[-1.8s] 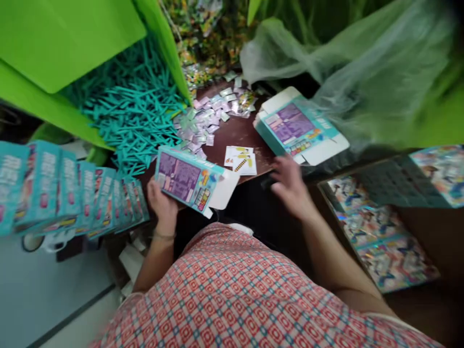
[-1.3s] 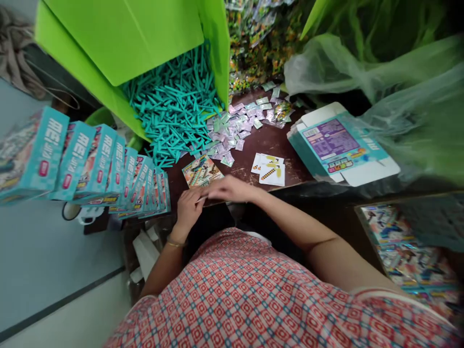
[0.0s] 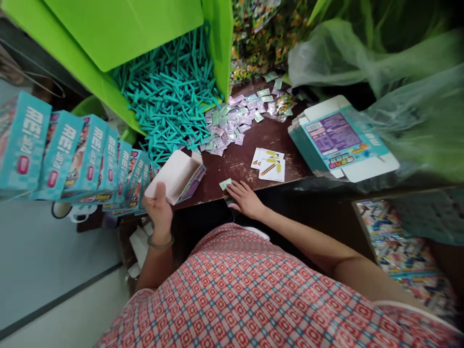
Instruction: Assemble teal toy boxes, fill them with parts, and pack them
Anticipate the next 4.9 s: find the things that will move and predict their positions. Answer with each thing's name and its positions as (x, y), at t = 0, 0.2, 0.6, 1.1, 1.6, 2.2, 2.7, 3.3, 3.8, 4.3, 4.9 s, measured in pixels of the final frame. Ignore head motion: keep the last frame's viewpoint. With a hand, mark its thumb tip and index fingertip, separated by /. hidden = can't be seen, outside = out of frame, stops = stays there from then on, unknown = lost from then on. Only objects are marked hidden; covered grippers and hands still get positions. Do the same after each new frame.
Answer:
teal toy box: (184, 176) (181, 177) (218, 180) (216, 177) (201, 174) (204, 172) (203, 177) (201, 183) (205, 183) (198, 173) (198, 166)
small green packet: (225, 184) (240, 145) (245, 144) stops
clear bag of toy bricks: (281, 105) (281, 105) (281, 105) (281, 105) (281, 105) (281, 105) (281, 105) (281, 105) (281, 105) (277, 104) (203, 147)
right hand: (224, 192)/(222, 181) (242, 170)/(243, 159) (278, 173)/(273, 173) (284, 159)/(281, 161) (227, 171)/(217, 170) (324, 149)/(343, 135) unknown

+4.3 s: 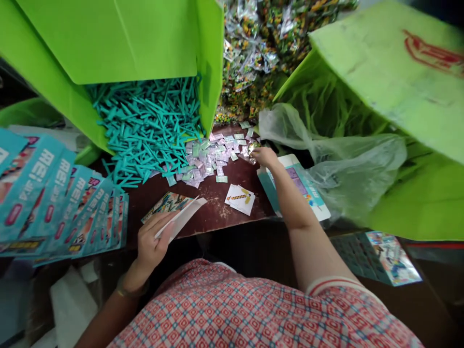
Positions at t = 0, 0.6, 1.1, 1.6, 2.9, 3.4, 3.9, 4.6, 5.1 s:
teal toy box: (174, 213) (173, 201) (173, 201) (173, 201) (174, 205) (183, 260) (179, 257) (175, 212) (167, 224)
clear bag of toy bricks: (251, 151) (182, 176) (175, 174) (161, 177) (225, 172) (189, 217) hidden hidden hidden
black toy baseplate: hidden hidden (267, 143) (171, 189) (212, 171) (192, 228) hidden hidden hidden
teal plastic sticks: hidden hidden hidden (177, 155) (229, 181) (208, 207) hidden hidden hidden
left hand: (172, 223)/(181, 214) (192, 178)/(193, 177) (185, 178)/(180, 180) (168, 174)/(170, 176) (198, 227)/(200, 210) (173, 213)/(176, 217) unknown
right hand: (249, 157)/(252, 153) (210, 155)/(208, 157) (269, 143)/(274, 150) (175, 164)/(172, 164) (228, 180)/(232, 175) (204, 215)/(192, 207) (180, 243)/(168, 236) (195, 197)/(186, 186) (171, 223)/(160, 213)

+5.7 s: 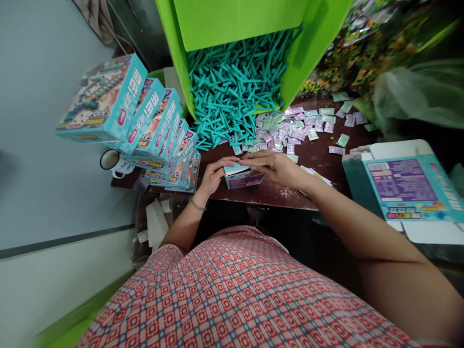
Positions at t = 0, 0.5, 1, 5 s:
teal toy box: (243, 175) (242, 173) (268, 171) (322, 141)
stack of filled teal boxes: (151, 124) (151, 124) (151, 124) (241, 165)
left hand: (229, 168)/(234, 167) (235, 178)/(229, 164) (264, 204)/(269, 192) (205, 195)/(202, 196)
right hand: (250, 165)/(236, 163) (253, 168)/(238, 162) (284, 169)/(300, 137) (327, 148)/(324, 131)

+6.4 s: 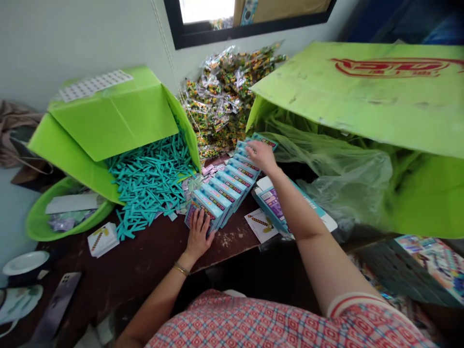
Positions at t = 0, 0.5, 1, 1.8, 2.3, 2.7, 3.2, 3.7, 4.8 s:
teal toy box: (262, 144) (258, 139) (252, 145) hidden hidden hidden hidden hidden hidden
white sticker sheet: (71, 203) (71, 203) (71, 203) (71, 203) (66, 210) (89, 223) (140, 249) (188, 249) (192, 257)
left hand: (213, 228)/(210, 215) (210, 228)/(207, 216) (212, 236)/(203, 222) (75, 240)/(68, 236) (86, 207)/(94, 202) unknown
right hand: (244, 149)/(245, 146) (254, 139)/(262, 137) unknown

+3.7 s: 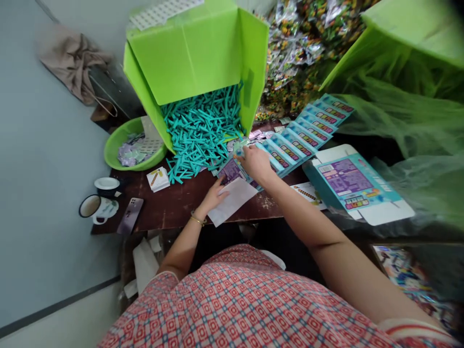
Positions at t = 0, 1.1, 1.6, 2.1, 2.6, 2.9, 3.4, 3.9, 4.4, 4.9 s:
white sticker sheet: (232, 200) (245, 203) (243, 210) (236, 204) (239, 205) (241, 208) (239, 214) (241, 215) (243, 222) (238, 222)
left hand: (228, 193)/(228, 193) (214, 198)/(213, 198) (255, 249)/(262, 248) (223, 200)/(217, 192) (210, 204)/(199, 187) (215, 208)/(209, 190) (215, 207)/(215, 210) (241, 206)/(236, 204) (243, 209)/(236, 212) (240, 209)/(233, 211)
right hand: (240, 155)/(243, 153) (270, 200)/(267, 197) (257, 222)/(249, 213) (267, 211)/(262, 200) (263, 209)/(259, 203) (264, 210)/(260, 201) (263, 204)/(262, 205) (259, 203)/(257, 207) (262, 211)/(260, 212) (265, 209)/(263, 208)

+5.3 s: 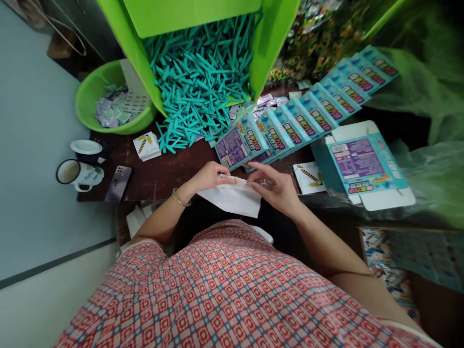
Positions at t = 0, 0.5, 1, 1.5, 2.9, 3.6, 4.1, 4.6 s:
white sticker sheet: (232, 196) (229, 178) (230, 178) (229, 178) (250, 188) (256, 189) (256, 187) (252, 182)
left hand: (237, 180)/(229, 182) (235, 173)/(231, 173) (236, 174)/(232, 174) (235, 173)/(230, 174) (248, 174)/(240, 180) (246, 176)/(241, 181) (249, 175)/(245, 180) (245, 164)/(238, 170)
right hand: (250, 176)/(246, 157) (251, 125)/(261, 100) (246, 125)/(251, 98) (280, 123)/(283, 121) (267, 180)/(257, 173) (293, 119)/(311, 91) (294, 131)/(305, 113) (269, 182)/(265, 181)

